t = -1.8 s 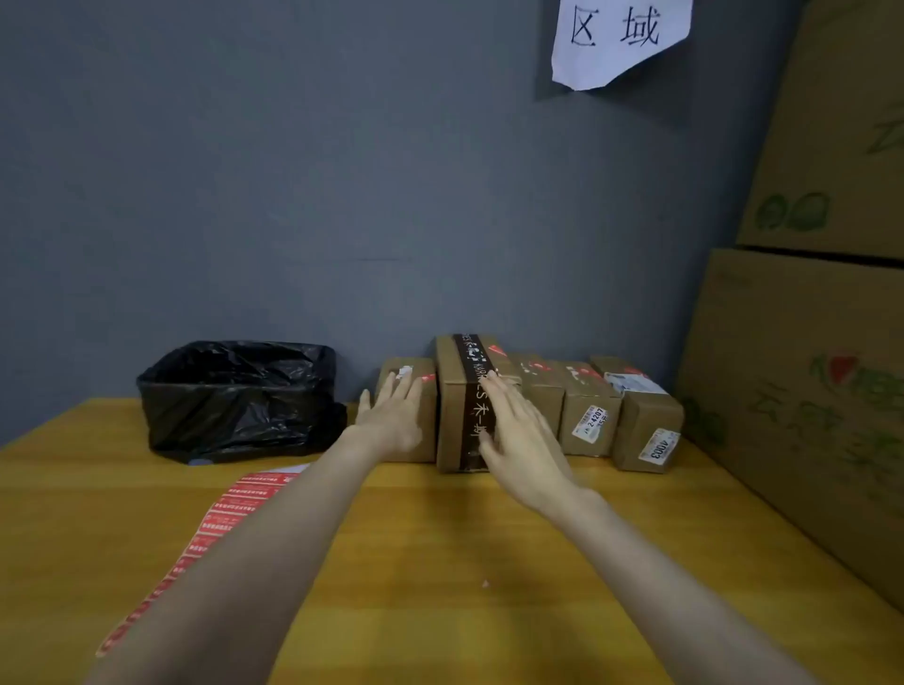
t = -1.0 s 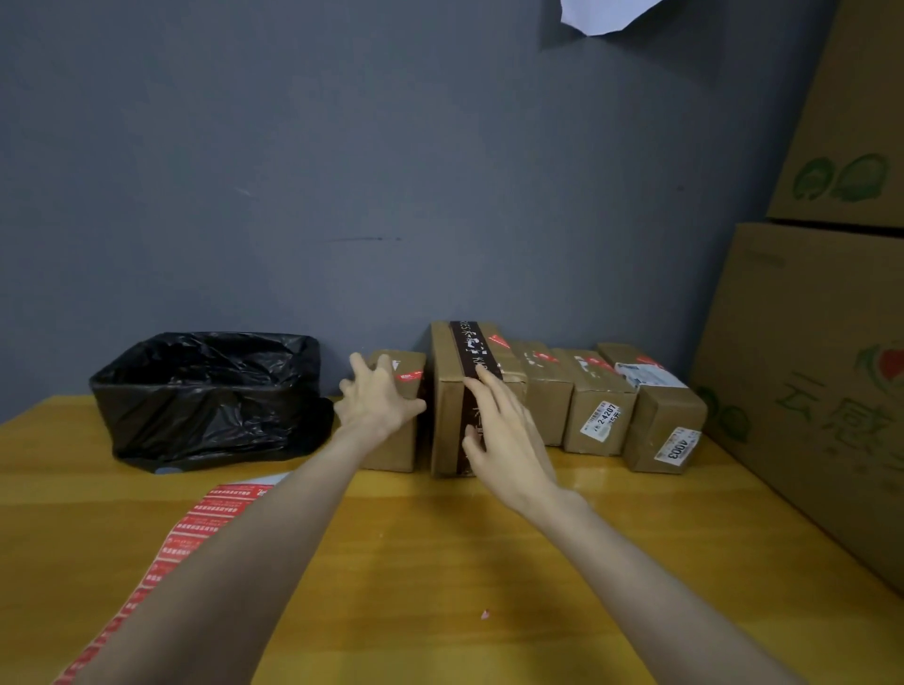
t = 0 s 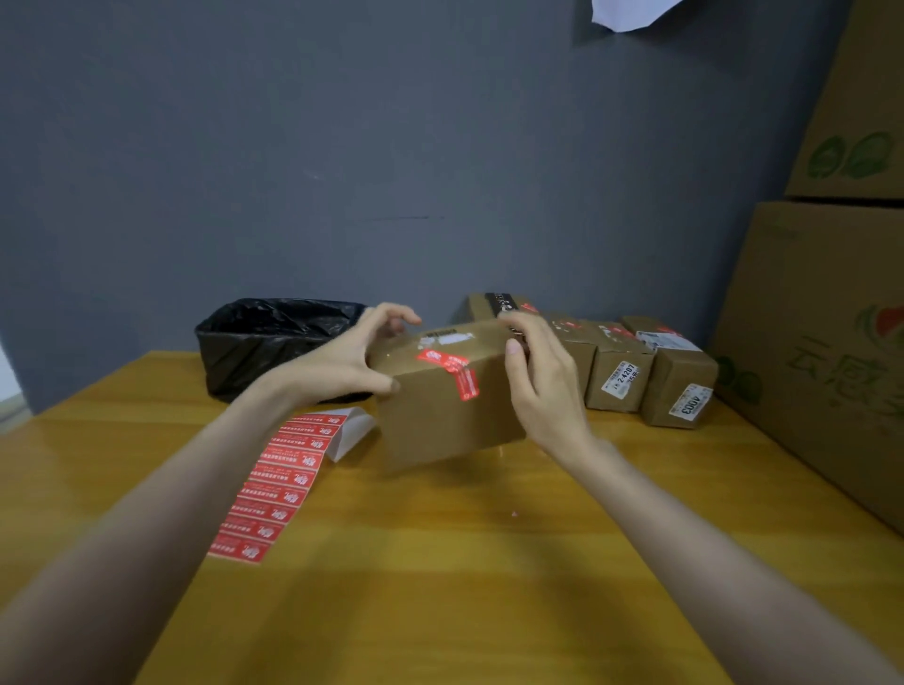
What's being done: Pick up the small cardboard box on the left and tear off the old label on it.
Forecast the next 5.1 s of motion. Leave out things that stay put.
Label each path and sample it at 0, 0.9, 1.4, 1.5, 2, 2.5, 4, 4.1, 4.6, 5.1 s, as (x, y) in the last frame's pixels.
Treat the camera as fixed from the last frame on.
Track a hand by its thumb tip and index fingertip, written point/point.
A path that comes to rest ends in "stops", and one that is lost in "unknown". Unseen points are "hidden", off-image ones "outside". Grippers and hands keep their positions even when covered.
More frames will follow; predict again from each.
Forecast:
small brown cardboard box: (449, 395) (481, 436) stops
worn red label: (455, 370) (455, 370) (455, 370) (455, 370) (455, 370) (455, 370) (482, 417) stops
left hand: (402, 391)/(425, 326) (459, 383)/(471, 377) (461, 391)/(463, 377) (462, 388)/(465, 379) (460, 389)/(464, 384) (462, 387)/(464, 383) (460, 386)/(463, 384) (461, 385)/(464, 383) (464, 397)/(465, 384) (461, 394)/(465, 384)
right hand: (512, 336)/(498, 317) (490, 384)/(486, 386) (459, 395)/(459, 393) (458, 396)/(460, 393) (454, 396)/(457, 394) (457, 392)/(459, 400) (458, 397)/(456, 394) (458, 397)/(456, 395) (460, 399)/(457, 399) (472, 397)/(469, 395)

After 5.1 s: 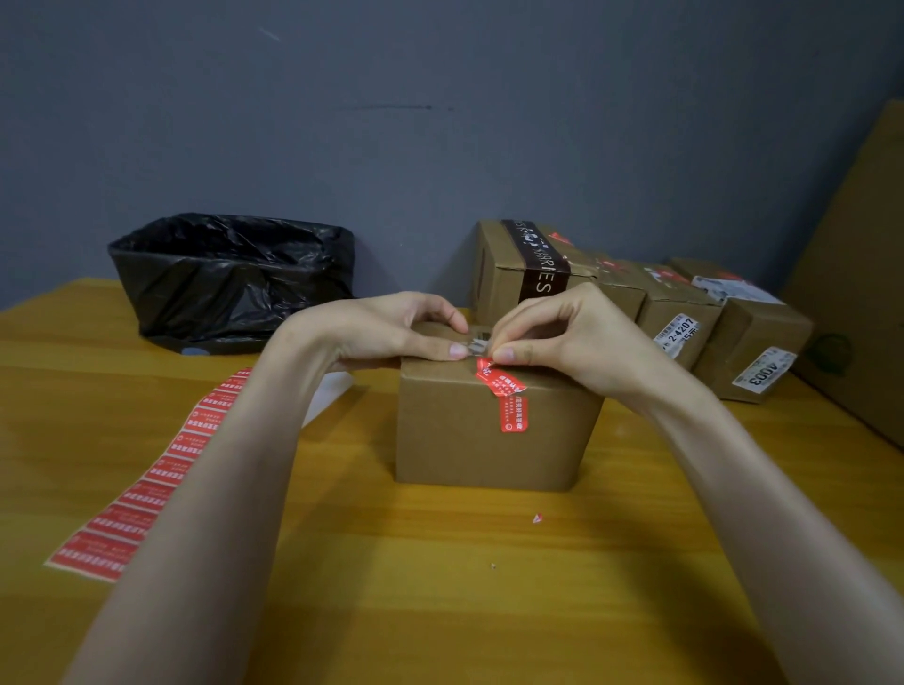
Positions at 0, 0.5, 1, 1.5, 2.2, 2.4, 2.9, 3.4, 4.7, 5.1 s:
small brown cardboard box: (494, 414) (494, 413) (493, 415) (497, 422) (486, 471) stops
worn red label: (506, 391) (508, 389) (510, 390) (523, 364) (510, 377) (511, 377) (516, 365) (520, 340) (495, 295) (475, 247)
left hand: (472, 352)/(476, 337) (481, 358)/(472, 339) (480, 354)/(494, 328) (479, 358)/(491, 343) (481, 382)/(481, 391) (481, 382)/(483, 393) (480, 385)/(479, 392) (515, 332)/(509, 297) (491, 289)/(490, 292) (476, 224)/(476, 254)
right hand: (488, 357)/(484, 354) (490, 372)/(498, 347) (500, 387)/(482, 341) (512, 334)/(517, 331) (503, 358)/(510, 363) (504, 358)/(510, 361) (501, 376)/(515, 344) (512, 354)/(509, 312) (475, 286)/(494, 291) (446, 258)/(465, 243)

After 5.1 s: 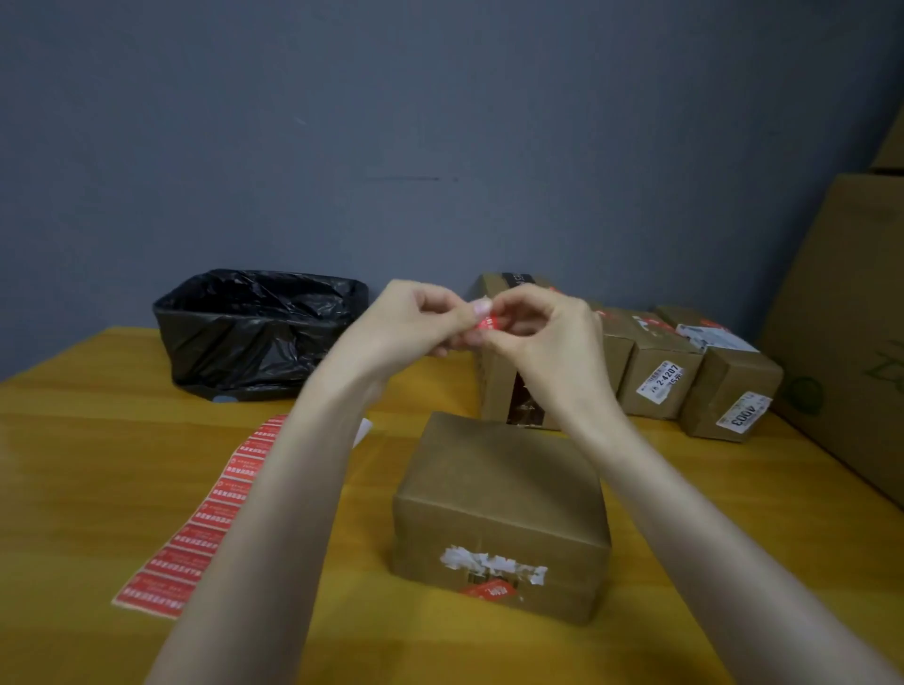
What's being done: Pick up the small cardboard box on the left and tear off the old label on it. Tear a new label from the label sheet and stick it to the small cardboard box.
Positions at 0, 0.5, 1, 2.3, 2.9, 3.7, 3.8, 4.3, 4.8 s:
worn red label: (486, 319) (393, 282) (326, 268) (295, 316) hidden hidden hidden hidden hidden
sheet of red labels: (215, 513) (215, 513) (215, 513) (215, 513) (215, 513) (272, 463) (270, 458) (333, 417) (361, 417)
fresh red label: hidden (304, 423) (304, 423) (304, 423) (304, 423) (345, 376) (357, 381) (410, 372) (423, 379)
left hand: (487, 303)/(487, 327) (376, 277)/(378, 282) (297, 274)/(324, 264) (275, 298)/(290, 297) (294, 359)/(282, 378) (316, 363)/(307, 361) (328, 357)/(318, 355) (387, 326)/(387, 327) (410, 331)/(408, 327)
right hand: (462, 330)/(478, 317) (410, 273)/(400, 275) (328, 285)/(337, 265) (332, 279)/(325, 280) (327, 372)/(331, 385) (362, 368)/(363, 376) (377, 368)/(377, 377) (392, 328)/(396, 332) (409, 321)/(412, 333)

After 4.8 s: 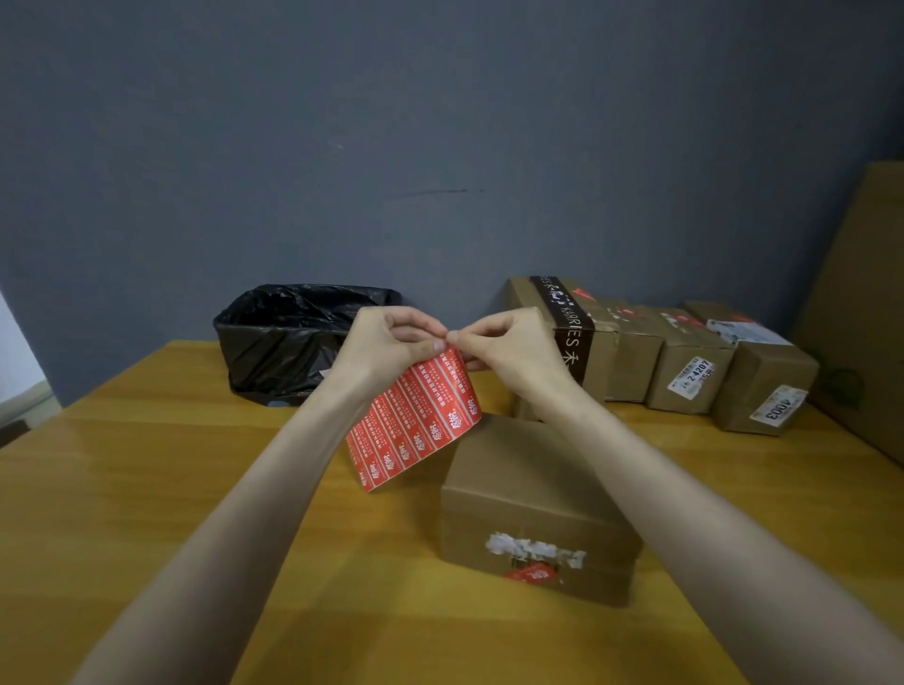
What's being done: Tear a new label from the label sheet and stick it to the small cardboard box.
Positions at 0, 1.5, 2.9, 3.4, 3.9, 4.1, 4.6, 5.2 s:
small brown cardboard box: (537, 508) (537, 508) (537, 508) (529, 504) (546, 460) (565, 470) (548, 462) (553, 466)
sheet of red labels: (412, 417) (372, 503) stops
fresh red label: (462, 381) (550, 325) (550, 356) (588, 332) (567, 315) (581, 342) (583, 359) (586, 360)
left hand: (449, 338)/(447, 334) (551, 306)/(554, 336) (522, 354)/(512, 372) (519, 456)/(489, 426) (498, 427)/(488, 387) (510, 431)/(488, 400) (515, 442)/(498, 375) (606, 348)/(605, 336)
right hand: (448, 329)/(451, 340) (555, 319)/(554, 335) (564, 345)/(580, 350) (583, 418)/(596, 333) (591, 394)/(581, 314) (622, 406)/(591, 326) (627, 363)/(599, 348) (595, 351)/(580, 357)

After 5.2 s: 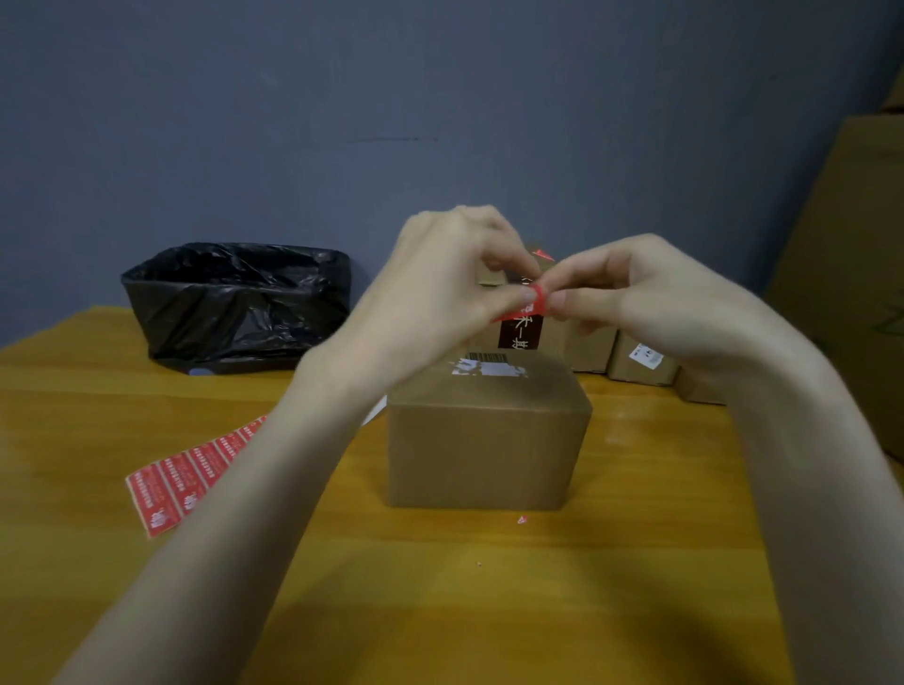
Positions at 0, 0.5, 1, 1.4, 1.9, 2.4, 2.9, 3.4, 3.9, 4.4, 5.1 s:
fresh red label: (523, 302) (520, 295) (544, 306) (561, 288) (497, 269) (503, 260) (496, 298) (492, 316) (493, 335) (489, 353) (484, 362)
left hand: (545, 287)/(546, 275) (536, 282)/(533, 276) (541, 255)/(527, 280) (539, 238)/(529, 261) (488, 225)/(490, 223) (409, 237)/(449, 228) (464, 275)/(466, 279) (458, 294)/(454, 297) (460, 313)/(453, 315) (462, 333)/(453, 346) (457, 340)/(448, 362)
right hand: (534, 292)/(515, 298) (543, 293)/(517, 297) (562, 296)/(535, 304) (575, 274)/(542, 274) (489, 304)/(486, 290) (527, 291)/(527, 285) (521, 299)/(528, 311) (524, 321)/(529, 300) (522, 324)/(530, 336) (516, 331)/(523, 353) (505, 334)/(519, 361)

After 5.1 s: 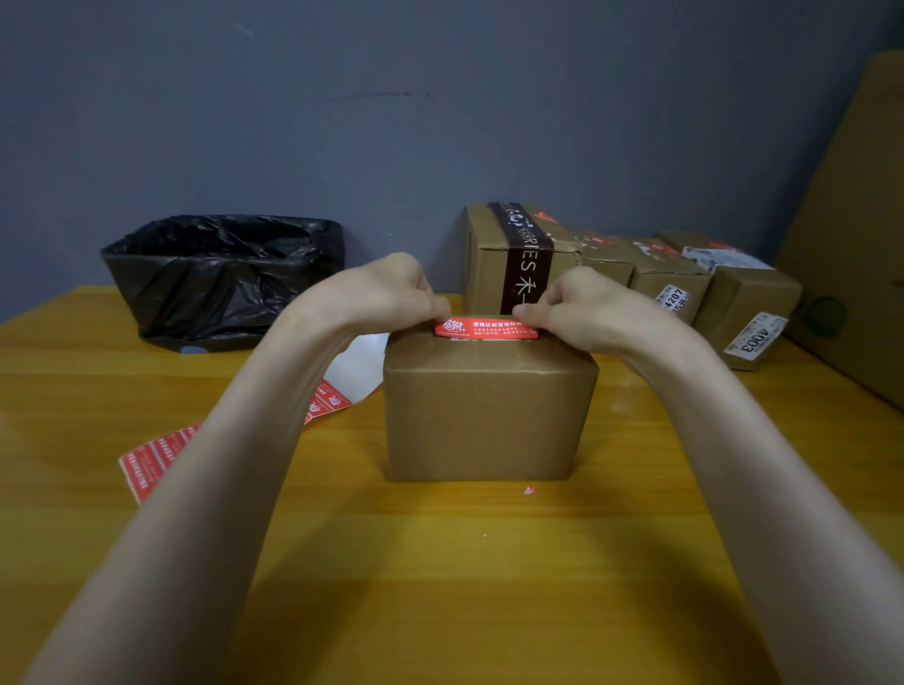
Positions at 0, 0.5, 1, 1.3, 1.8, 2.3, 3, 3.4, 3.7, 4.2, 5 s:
small brown cardboard box: (487, 400) (487, 400) (487, 400) (487, 400) (487, 400) (487, 400) (491, 399) (485, 393) (479, 297) (499, 301) (482, 339)
left hand: (457, 306)/(448, 330) (457, 307)/(442, 337) (462, 325)/(446, 339) (457, 328)/(437, 322) (471, 293)/(426, 287) (440, 310)/(408, 307) (464, 354)/(446, 292) (484, 381)/(477, 284) (434, 316)/(444, 257) (405, 315)/(419, 230) (455, 337)/(457, 283)
right hand: (507, 299)/(523, 328) (504, 303)/(521, 331) (495, 316)/(523, 334) (492, 324)/(527, 332) (481, 298)/(524, 285) (520, 309)/(552, 298) (531, 314)/(544, 300) (556, 258)/(557, 268) (578, 229)/(552, 254) (534, 326)/(545, 223) (519, 391)/(494, 261)

